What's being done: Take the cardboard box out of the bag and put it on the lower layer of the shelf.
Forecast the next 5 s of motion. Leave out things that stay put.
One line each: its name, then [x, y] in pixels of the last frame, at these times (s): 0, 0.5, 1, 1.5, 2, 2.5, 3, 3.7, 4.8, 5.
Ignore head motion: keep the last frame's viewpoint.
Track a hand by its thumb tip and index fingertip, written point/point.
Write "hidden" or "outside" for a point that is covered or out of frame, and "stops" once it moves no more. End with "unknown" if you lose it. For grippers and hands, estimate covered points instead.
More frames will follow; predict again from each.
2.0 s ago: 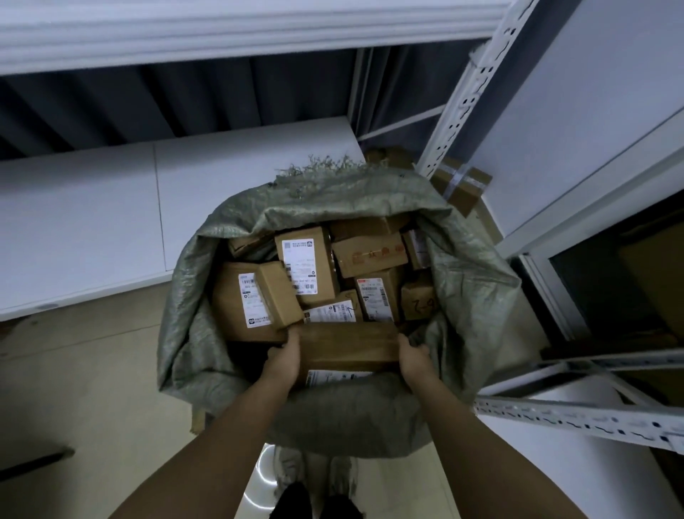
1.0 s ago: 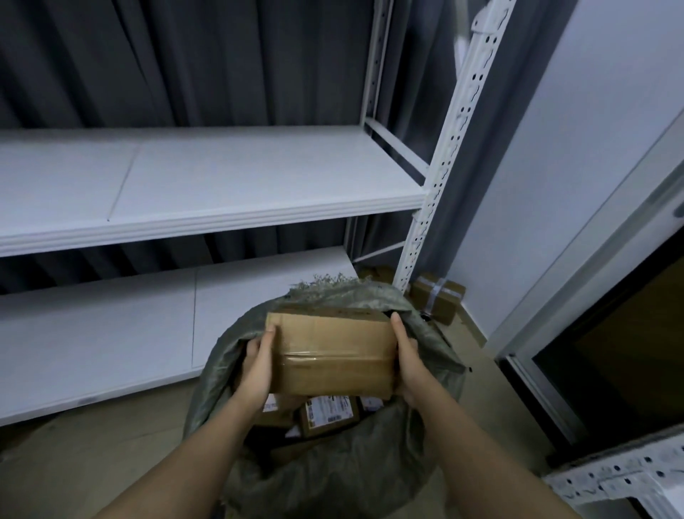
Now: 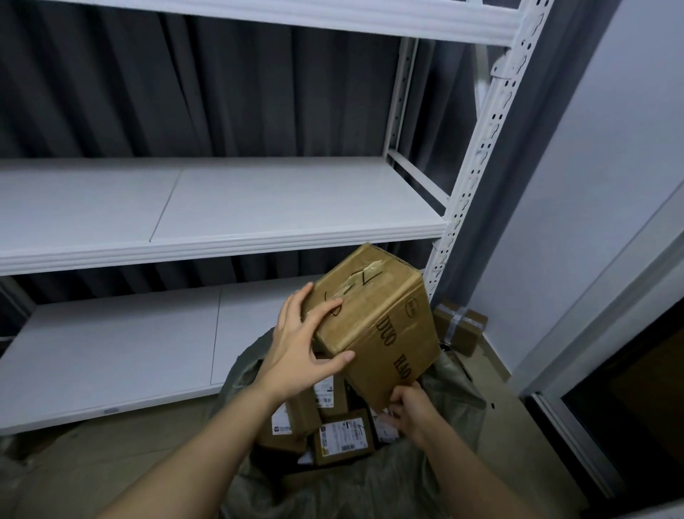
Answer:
large cardboard box marked 6-2 and DUO HAO: [372, 323] [406, 315] [421, 325] [475, 416] outside hidden hidden hidden hidden hidden
left hand: [353, 350]/[342, 295] [390, 377]/[387, 273] [402, 395]/[441, 304] outside/[520, 455] unknown
right hand: [390, 403]/[390, 378] [416, 383]/[419, 364] [543, 306]/[481, 330] [631, 488]/[528, 486] unknown

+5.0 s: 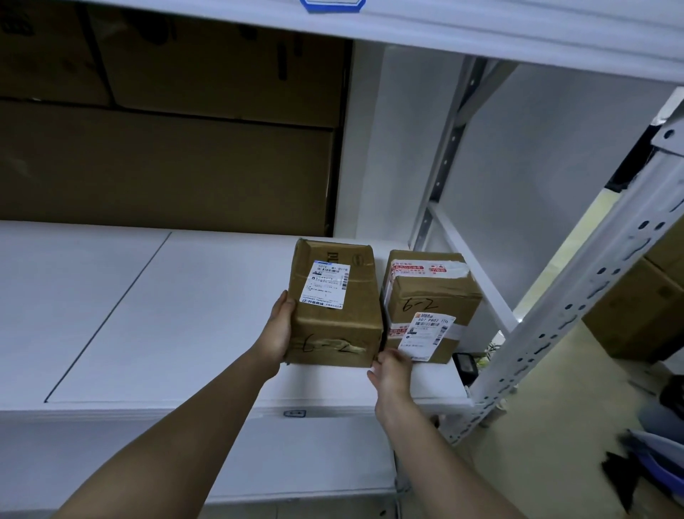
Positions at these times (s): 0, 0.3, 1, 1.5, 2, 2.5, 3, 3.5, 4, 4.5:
left hand: [286, 293]/[292, 289] [290, 293]/[296, 291] [290, 292]/[298, 298] [162, 363]/[175, 366] outside outside unknown
right hand: [381, 363]/[383, 353] [387, 356]/[390, 351] [386, 357]/[388, 349] [238, 355]/[230, 359] outside outside outside outside outside outside

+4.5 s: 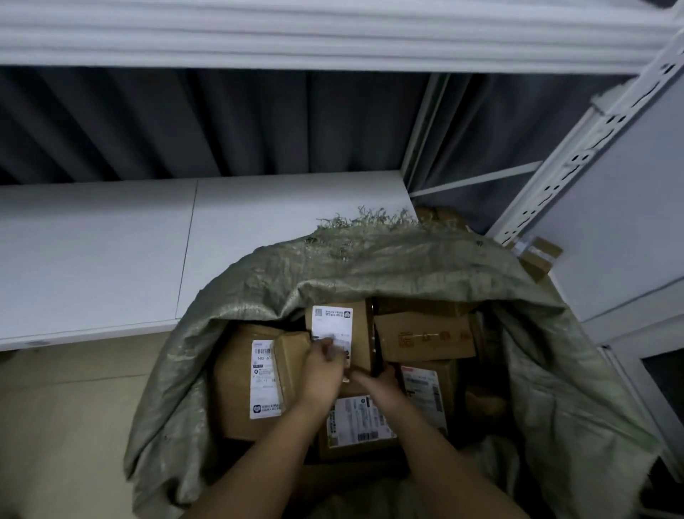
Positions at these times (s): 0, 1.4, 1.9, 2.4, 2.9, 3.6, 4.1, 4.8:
medium cardboard box marked 6-3: [341, 340] [387, 432] [382, 339] [412, 286] outside hidden hidden hidden
left hand: [337, 344]/[333, 336] [349, 403]/[355, 429] [259, 237]/[338, 299] [306, 196]/[369, 285] [611, 198]/[641, 377] unknown
right hand: [341, 372]/[373, 364] [427, 431]/[407, 427] [456, 432]/[490, 242] [489, 326]/[542, 208] unknown

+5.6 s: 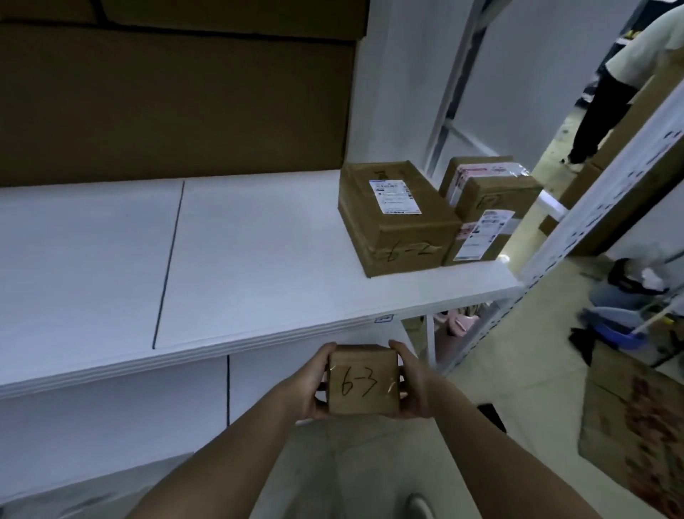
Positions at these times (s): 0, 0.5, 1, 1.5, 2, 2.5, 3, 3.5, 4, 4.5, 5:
medium cardboard box marked 6-3: [363, 380] [413, 361] [405, 365] [405, 360] [400, 350] [403, 351] [403, 343] [403, 343] hidden hidden hidden
left hand: [345, 347]/[354, 371] [391, 344]/[397, 356] [394, 363]/[396, 366] [399, 367]/[392, 363] [395, 358]/[392, 352] [394, 357]/[390, 353] [376, 359]/[376, 364] [320, 389]/[323, 392] outside unknown
right hand: [384, 340]/[374, 372] [425, 336]/[419, 355] [421, 356]/[414, 363] [422, 360]/[418, 361] [416, 350]/[414, 350] [422, 349]/[420, 351] [421, 354]/[418, 353] [348, 367]/[344, 378] [109, 486]/[113, 494] outside unknown

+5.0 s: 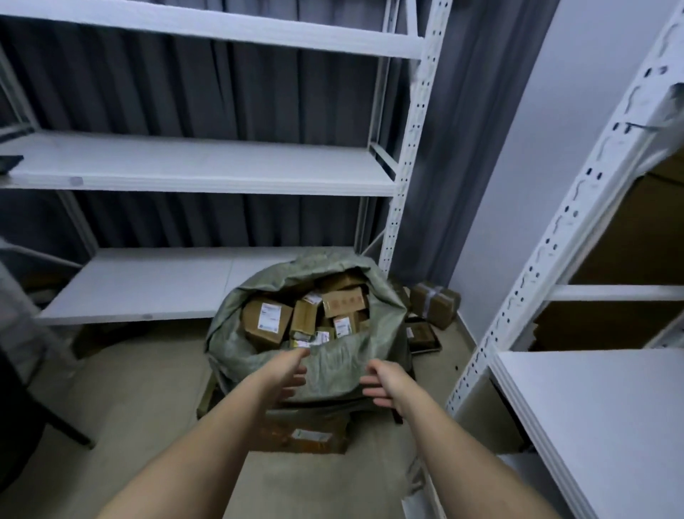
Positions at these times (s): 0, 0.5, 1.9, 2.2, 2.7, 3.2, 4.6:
small narrow cardboard box marked 6-3: [305, 318] [305, 318] [304, 307] [305, 279] [303, 264] [339, 268] hidden
left hand: [308, 347]/[308, 358] [284, 289]/[286, 296] [294, 287]/[300, 298] [290, 264]/[304, 272] [298, 249]/[304, 256] [338, 249]/[344, 255] unknown
right hand: [368, 360]/[363, 368] [330, 298]/[328, 307] [319, 298]/[316, 311] [326, 275]/[306, 274] [314, 254]/[309, 256] [357, 263]/[342, 261] unknown

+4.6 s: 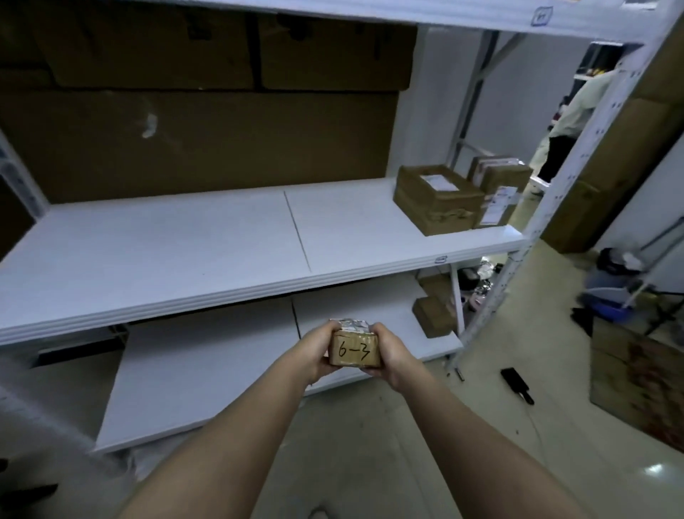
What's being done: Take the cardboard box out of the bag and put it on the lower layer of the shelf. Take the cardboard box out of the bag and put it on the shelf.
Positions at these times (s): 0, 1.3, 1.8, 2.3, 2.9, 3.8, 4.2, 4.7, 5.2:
small narrow cardboard box marked 6-3: [354, 345] [449, 294] [428, 332] [420, 338] [414, 331] [412, 321] [412, 321] [412, 321] hidden
left hand: [341, 325]/[348, 332] [446, 280]/[450, 288] [427, 329]/[426, 331] [418, 342]/[420, 340] [418, 339]/[416, 334] [412, 343]/[407, 339] [416, 321]/[417, 323] [377, 311]/[376, 315] [188, 437]/[198, 436]
right hand: [369, 328]/[354, 335] [457, 285]/[458, 292] [437, 329]/[436, 334] [433, 339]/[430, 341] [428, 342]/[427, 340] [438, 348]/[434, 350] [432, 316]/[433, 319] [394, 295]/[397, 299] [246, 372]/[248, 378]

